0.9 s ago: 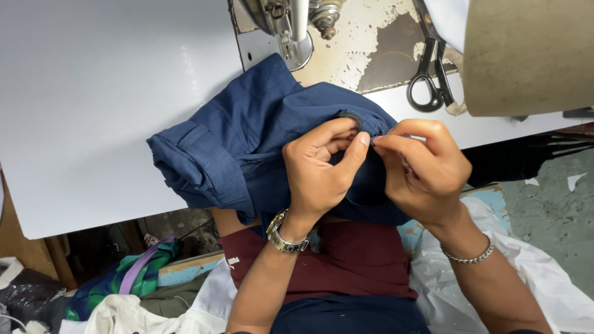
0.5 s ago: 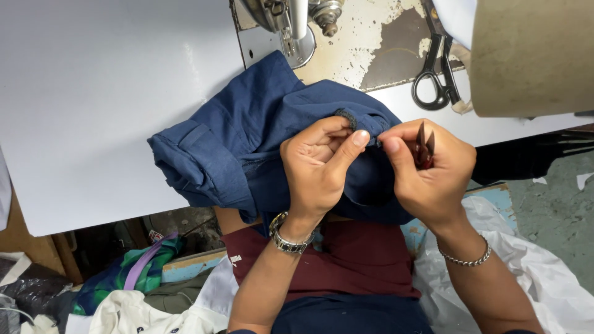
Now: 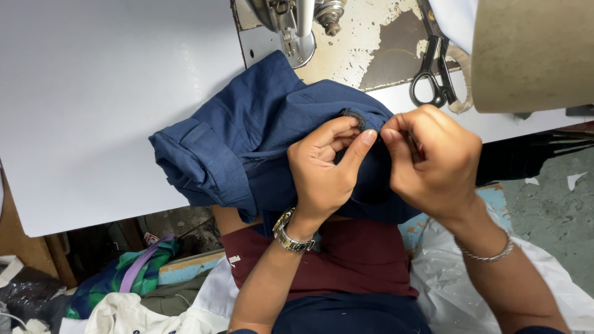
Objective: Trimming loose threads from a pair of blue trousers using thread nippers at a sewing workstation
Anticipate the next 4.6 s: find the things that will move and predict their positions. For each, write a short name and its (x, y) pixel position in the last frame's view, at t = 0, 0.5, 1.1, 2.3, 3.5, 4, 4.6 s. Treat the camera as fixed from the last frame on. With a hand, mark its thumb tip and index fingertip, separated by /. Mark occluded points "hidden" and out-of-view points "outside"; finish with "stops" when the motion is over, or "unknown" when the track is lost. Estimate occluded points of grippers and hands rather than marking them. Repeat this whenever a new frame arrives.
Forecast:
blue trousers: (277, 142) (277, 144) (277, 147) (279, 149) (284, 152) (279, 147) (282, 144)
red-handled thread nippers: (416, 148) (444, 135) (418, 132) (453, 136) (420, 123) (433, 160) (417, 162)
left hand: (370, 133)/(362, 125) (376, 135)/(367, 122) (373, 139)/(371, 132) (373, 141)/(369, 132) (379, 145)/(382, 141) (380, 145)/(371, 137) (371, 141)/(360, 128)
right hand: (390, 125)/(394, 139) (398, 132)/(401, 124) (394, 138)/(434, 149) (409, 131)/(404, 132) (388, 145)/(398, 153) (392, 146)/(392, 134) (439, 146)/(402, 145)

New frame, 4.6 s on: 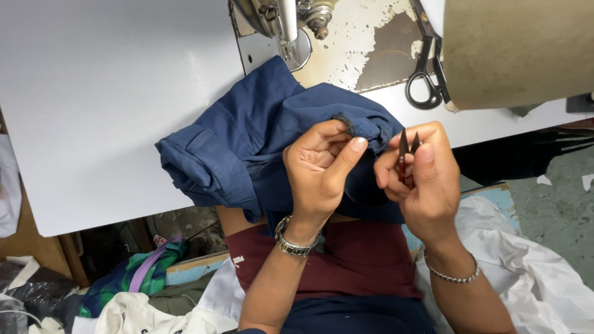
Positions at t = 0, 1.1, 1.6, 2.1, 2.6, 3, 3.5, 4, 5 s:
red-handled thread nippers: (407, 160) (385, 162) (385, 160) (384, 160) (383, 159) stops
right hand: (428, 143)/(393, 143) (399, 147)/(375, 154) (398, 147)/(373, 152) (399, 147)/(374, 152) (398, 145)/(373, 152) (396, 145)/(373, 152) (398, 143)/(373, 148) (396, 145)/(372, 152) (394, 148)/(370, 151)

